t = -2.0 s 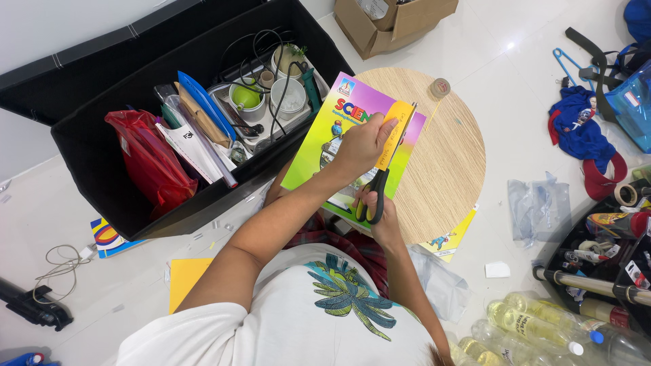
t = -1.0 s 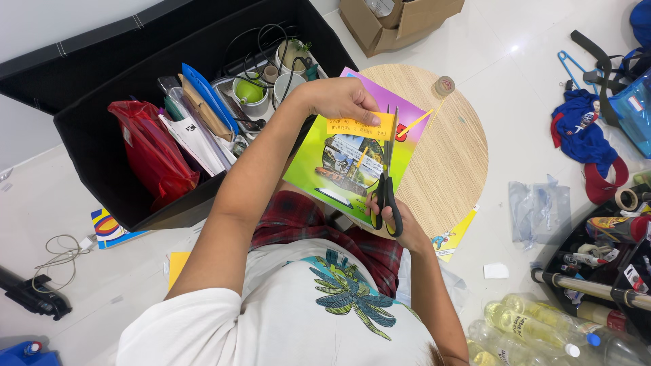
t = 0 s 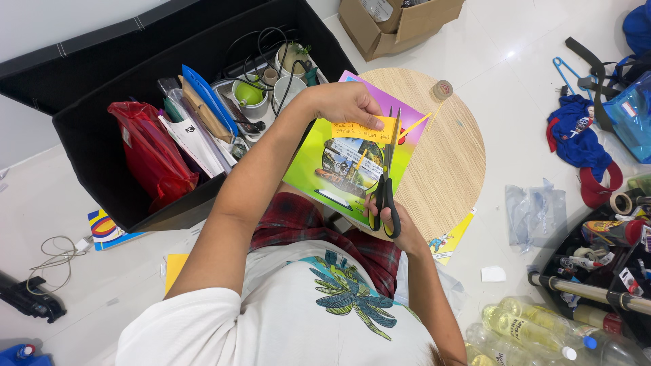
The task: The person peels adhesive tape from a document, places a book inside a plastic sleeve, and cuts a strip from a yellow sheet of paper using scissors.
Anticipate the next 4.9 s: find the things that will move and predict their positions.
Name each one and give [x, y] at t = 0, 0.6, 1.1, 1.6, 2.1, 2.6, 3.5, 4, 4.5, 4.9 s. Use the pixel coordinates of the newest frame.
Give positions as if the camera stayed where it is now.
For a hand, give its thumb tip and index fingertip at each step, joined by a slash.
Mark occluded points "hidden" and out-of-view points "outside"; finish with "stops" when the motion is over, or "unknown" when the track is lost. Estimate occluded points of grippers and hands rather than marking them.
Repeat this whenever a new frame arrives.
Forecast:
black and yellow scissors: [386, 177] [385, 178] [385, 178] [382, 179] [410, 157] [397, 165] [379, 173] [376, 172] [372, 175] [379, 173]
yellow paper label with handwriting: [364, 130] [365, 130] [365, 131] [363, 132] [368, 160] [393, 112] [402, 106] [398, 109] [394, 110] [401, 124]
left hand: [382, 127]/[381, 129] [382, 129]/[382, 129] [382, 130]/[382, 129] [382, 130]/[382, 130] [370, 167]/[371, 162] [390, 112]/[378, 120] [401, 109]/[394, 111] [397, 112]/[387, 119] [396, 104]/[386, 112] [398, 114]/[385, 126]
right hand: [389, 213]/[374, 215] [390, 213]/[372, 216] [390, 213]/[372, 216] [378, 207]/[369, 215] [382, 167]/[379, 168] [383, 185]/[373, 184] [373, 205]/[358, 204] [365, 195]/[353, 205] [360, 196]/[350, 207] [369, 192]/[354, 198]

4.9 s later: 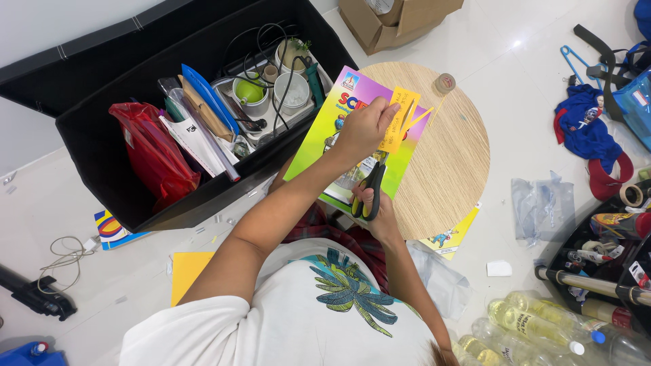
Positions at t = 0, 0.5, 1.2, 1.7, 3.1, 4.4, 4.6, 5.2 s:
black and yellow scissors: [378, 169] [377, 169] [373, 174] [372, 175] [382, 169] [367, 176] stops
yellow paper label with handwriting: [400, 119] [397, 119] [387, 101] [391, 98] [382, 105] [394, 98] [395, 98] [401, 101]
left hand: [396, 109]/[383, 122] [396, 108]/[382, 119] [388, 89]/[377, 100] [392, 84]/[383, 89] [397, 114]/[398, 122] [392, 92]/[384, 99] [393, 93]/[385, 99] [399, 95]/[389, 104]
right hand: [369, 188]/[354, 194] [366, 189]/[358, 203] [373, 202]/[354, 205] [368, 209]/[352, 206] [378, 199]/[359, 201] [359, 205]/[351, 207] [357, 206]/[349, 208] [355, 202]/[348, 203]

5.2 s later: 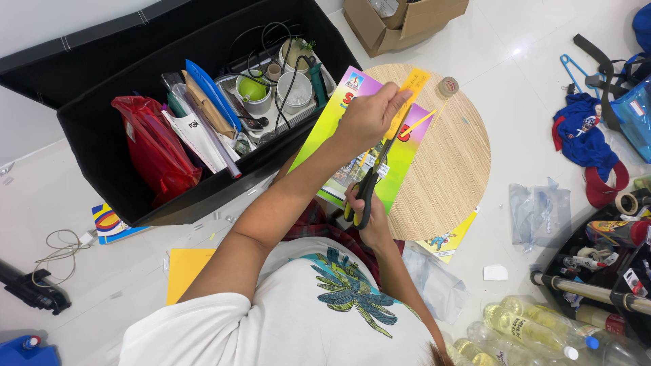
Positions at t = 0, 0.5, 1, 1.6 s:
black and yellow scissors: [371, 174] [375, 171] [380, 170] [390, 171]
yellow paper label with handwriting: [408, 101] [409, 105] [407, 118] [410, 133]
left hand: [407, 95]/[396, 104] [409, 101]/[398, 110] [409, 112]/[394, 122] [411, 126]/[396, 137]
right hand: [359, 201]/[351, 202] [358, 198]/[353, 201] [364, 194]/[358, 200] [376, 191]/[366, 196]

